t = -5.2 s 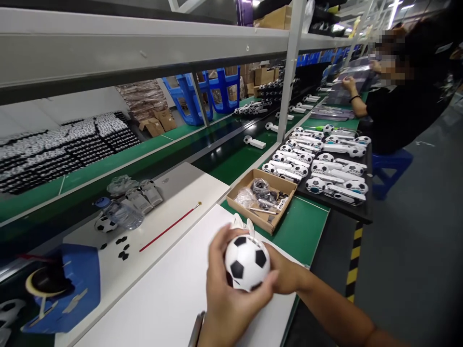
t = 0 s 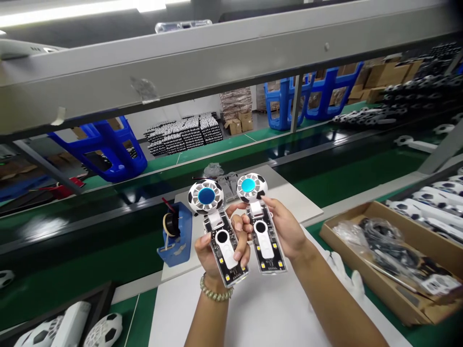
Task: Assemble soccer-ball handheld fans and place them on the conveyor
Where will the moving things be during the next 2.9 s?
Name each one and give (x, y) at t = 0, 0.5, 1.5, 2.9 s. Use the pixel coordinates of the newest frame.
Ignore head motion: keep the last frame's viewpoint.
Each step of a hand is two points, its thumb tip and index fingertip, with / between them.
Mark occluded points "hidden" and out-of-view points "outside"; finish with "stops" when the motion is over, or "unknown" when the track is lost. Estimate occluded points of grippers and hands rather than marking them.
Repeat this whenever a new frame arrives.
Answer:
soccer-ball handheld fan: (218, 233) (231, 235) (225, 229) (238, 226)
soccer-ball handheld fan: (260, 224) (270, 233) (261, 210) (324, 171)
left hand: (210, 233)/(235, 207) (220, 238)/(243, 237) (244, 233)/(230, 216) (240, 218)/(229, 209)
right hand: (259, 199)/(242, 207) (267, 261)/(252, 245) (247, 226)/(245, 208) unknown

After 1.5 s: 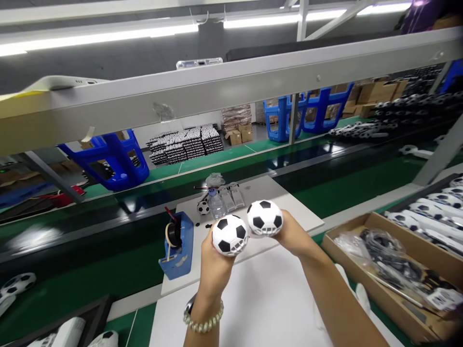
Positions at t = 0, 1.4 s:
soccer-ball handheld fan: (229, 239) (242, 236)
soccer-ball handheld fan: (265, 221) (322, 185)
left hand: (248, 243)/(234, 226) (244, 228)/(233, 219)

